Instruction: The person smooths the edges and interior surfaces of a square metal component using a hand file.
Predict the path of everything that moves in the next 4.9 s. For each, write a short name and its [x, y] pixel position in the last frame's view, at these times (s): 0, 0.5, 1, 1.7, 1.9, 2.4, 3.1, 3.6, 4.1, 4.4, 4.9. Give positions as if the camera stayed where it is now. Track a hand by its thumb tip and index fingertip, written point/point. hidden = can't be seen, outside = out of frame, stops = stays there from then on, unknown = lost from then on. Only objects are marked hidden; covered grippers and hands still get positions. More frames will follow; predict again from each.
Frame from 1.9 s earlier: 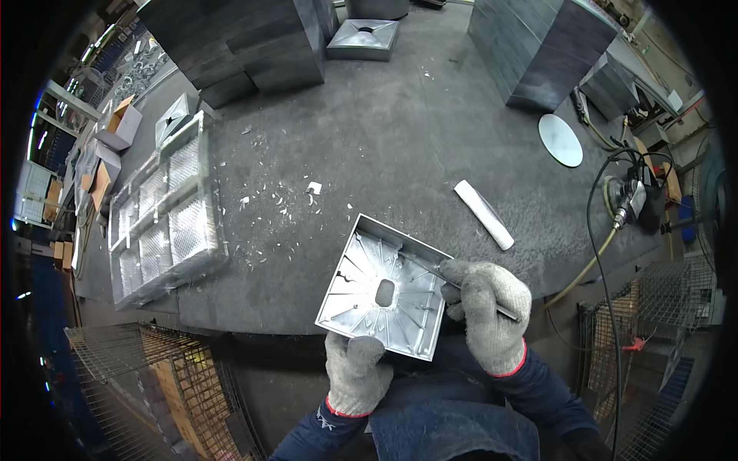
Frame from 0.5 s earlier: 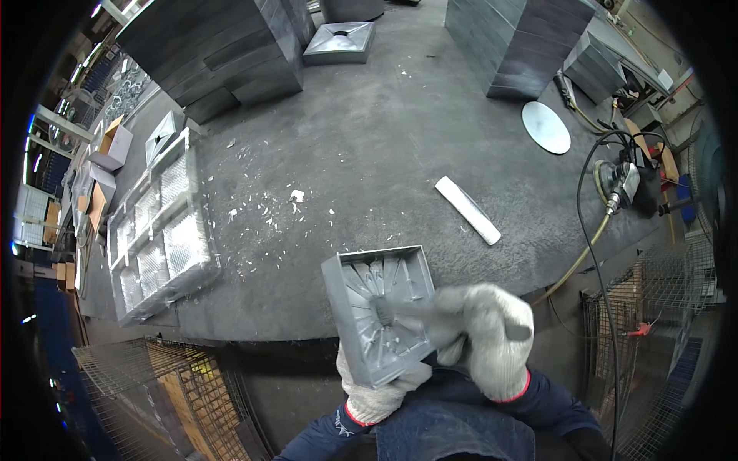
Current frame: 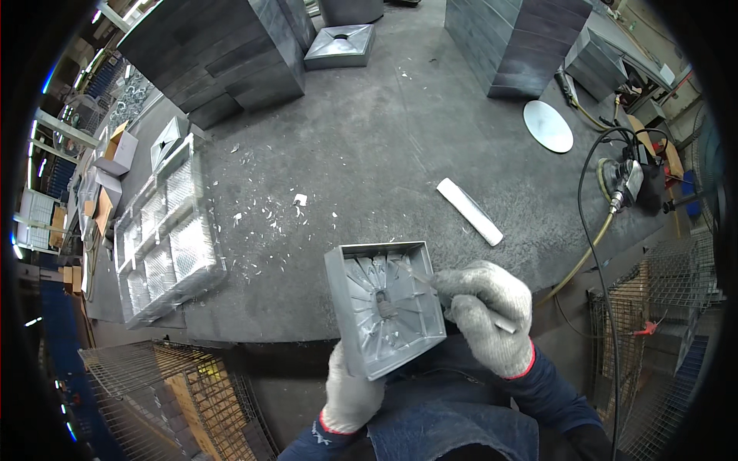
flat metal hand file: [461, 300] [451, 292] [448, 291] [445, 300] [444, 297] [451, 293] [446, 300] [440, 291] [441, 299] [429, 305] [440, 299]
left hand: [374, 345]/[372, 319] [379, 331]/[378, 301] [381, 331]/[385, 310] [393, 347]/[376, 316] [381, 335]/[369, 321] [384, 332]/[378, 319] [386, 339]/[375, 311] [385, 331]/[365, 306] [373, 326]/[371, 299] [377, 325]/[382, 302] [391, 336]/[382, 316]
right hand: [460, 300]/[441, 282] [453, 305]/[440, 282] [457, 296]/[438, 282] [437, 307]/[425, 286] [449, 302]/[428, 286] [457, 281]/[438, 278] [444, 288]/[428, 278] [449, 300]/[428, 284] [432, 307]/[426, 289] [420, 319]/[418, 300] [427, 303]/[425, 286]

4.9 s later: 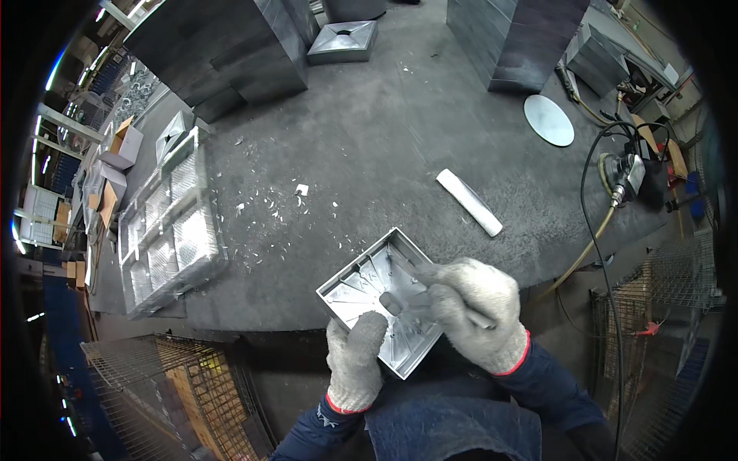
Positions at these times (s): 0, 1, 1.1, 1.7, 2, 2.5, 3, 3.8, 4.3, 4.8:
square metal cover with center hole: [390, 302] [393, 296] [392, 295] [383, 280] [374, 253] [369, 263] [375, 274] [385, 278] stops
flat metal hand file: [438, 288] [481, 294] [478, 302] [411, 228] [429, 231] [429, 231] [427, 257] [400, 257] [400, 267] [398, 261]
left hand: [390, 327]/[382, 306] [375, 309]/[368, 283] [375, 308]/[366, 282] [323, 237]/[351, 225] [328, 297]/[301, 264] [362, 316]/[346, 304] [338, 289]/[332, 262] [337, 284]/[343, 250] stops
right hand: [426, 291]/[423, 274] [491, 281]/[467, 277] [492, 280]/[466, 278] [412, 266]/[407, 229] [418, 259]/[421, 226] [427, 260]/[424, 227] [414, 276]/[415, 247] [390, 259]/[386, 246] [387, 274]/[369, 251] [386, 264]/[383, 249]

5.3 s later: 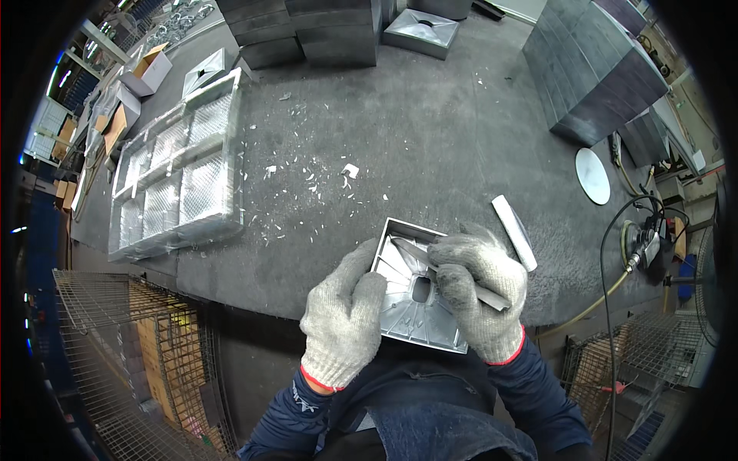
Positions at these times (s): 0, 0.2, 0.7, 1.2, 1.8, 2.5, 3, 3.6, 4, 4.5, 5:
square metal cover with center hole: [420, 287] [418, 287] [421, 288] [426, 290] [428, 288] [428, 288] [429, 288] [429, 290] [425, 291] [436, 299] [438, 302]
flat metal hand file: [447, 272] [442, 276] [458, 291] [489, 293] [482, 303] [479, 295] [480, 294] [489, 300] [506, 302] [500, 287] [501, 295]
left hand: [372, 281]/[376, 246] [372, 283]/[376, 247] [374, 281]/[377, 247] [382, 291]/[375, 247] [382, 296]/[380, 246] [383, 291]/[378, 244] [383, 290]/[379, 243] [383, 294]/[380, 246] [386, 322]/[358, 254] [405, 295]/[389, 253] [402, 299]/[389, 260]
right hand: [435, 272]/[435, 263] [427, 281]/[431, 263] [439, 285]/[442, 271] [484, 281]/[477, 278] [470, 295]/[465, 283] [476, 293]/[468, 280] [479, 288]/[472, 281] [494, 290]/[474, 284] [514, 294]/[500, 281] [505, 280]/[494, 275] [500, 286]/[493, 277]

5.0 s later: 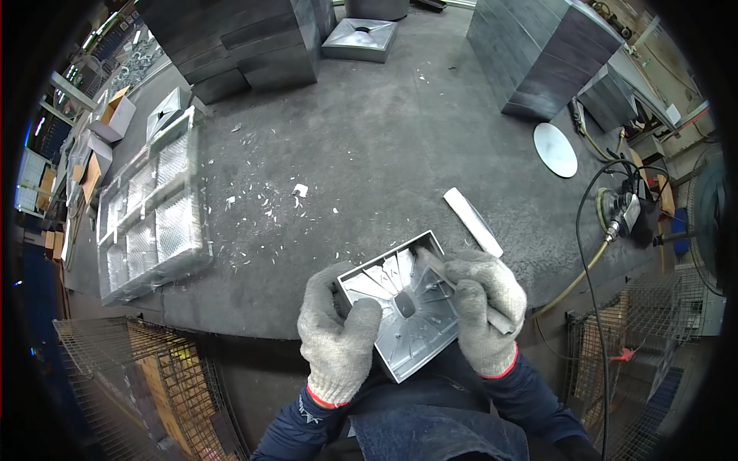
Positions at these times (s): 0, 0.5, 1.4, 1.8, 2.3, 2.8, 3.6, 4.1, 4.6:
right hand: [460, 280]/[453, 272] [477, 274]/[456, 277] [472, 276]/[455, 273] [475, 273]/[459, 271] [481, 266]/[455, 263] [452, 274]/[446, 270] [438, 291]/[434, 275] [454, 285]/[446, 271] [462, 284]/[449, 275]

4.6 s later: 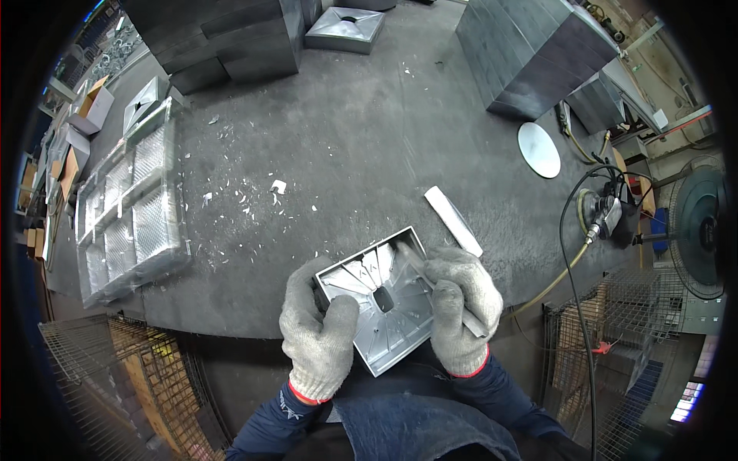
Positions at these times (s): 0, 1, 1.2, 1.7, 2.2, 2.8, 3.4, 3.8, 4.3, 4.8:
square metal cover with center hole: [383, 300] [383, 292] [390, 294] [388, 292] [382, 282] [368, 274] [353, 256] [348, 240] [314, 246] [309, 238]
flat metal hand file: [438, 287] [447, 305] [437, 313] [450, 303] [457, 303] [463, 316] [505, 215] stops
white folded sandpaper strip: [454, 221] [454, 221] [454, 221] [454, 221] [454, 221] [454, 221] [454, 221] [445, 234] [436, 269] [381, 253]
left hand: [341, 303]/[326, 263] [337, 284]/[319, 244] [357, 297]/[329, 245] [356, 294]/[320, 248] [351, 289]/[308, 240] [322, 272]/[288, 235] [381, 329]/[363, 292] [353, 305]/[344, 286] [289, 281]/[278, 241] [342, 297]/[287, 249]
right hand: [442, 285]/[429, 275] [435, 297]/[427, 285] [406, 302]/[411, 286] [438, 295]/[426, 285] [446, 305]/[443, 281] [476, 311]/[459, 305] [525, 233]/[520, 203] [452, 246]/[448, 206] [441, 282]/[432, 247] [389, 274]/[370, 231]

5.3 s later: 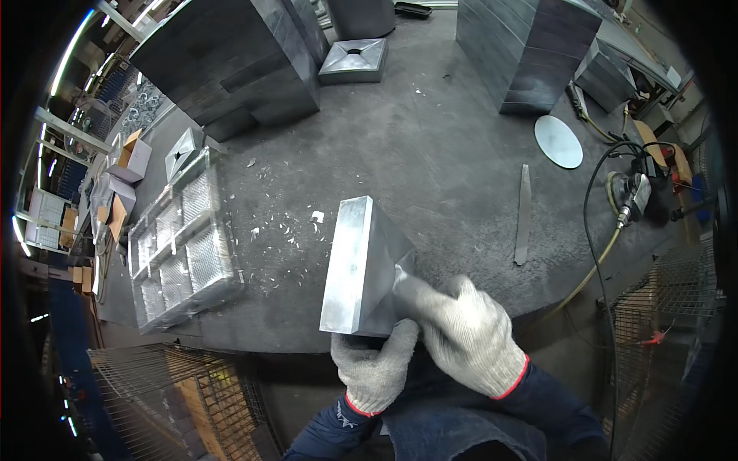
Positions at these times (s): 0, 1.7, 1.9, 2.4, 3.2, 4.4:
square metal cover with center hole: [367, 271] [360, 269] [368, 273] [363, 277] [380, 292] [381, 292]
white folded sandpaper strip: [415, 290] [407, 285] [439, 304] [411, 252] [404, 275] [409, 285]
left hand: [411, 324]/[370, 294] [403, 321]/[357, 295] [384, 322]/[352, 278] [322, 286]/[298, 245] [357, 232]/[354, 212] [353, 229]/[356, 220]
right hand: [427, 313]/[402, 277] [414, 312]/[394, 281] [438, 320]/[421, 279] [411, 268]/[395, 228] [425, 306]/[396, 272] [444, 314]/[416, 283]

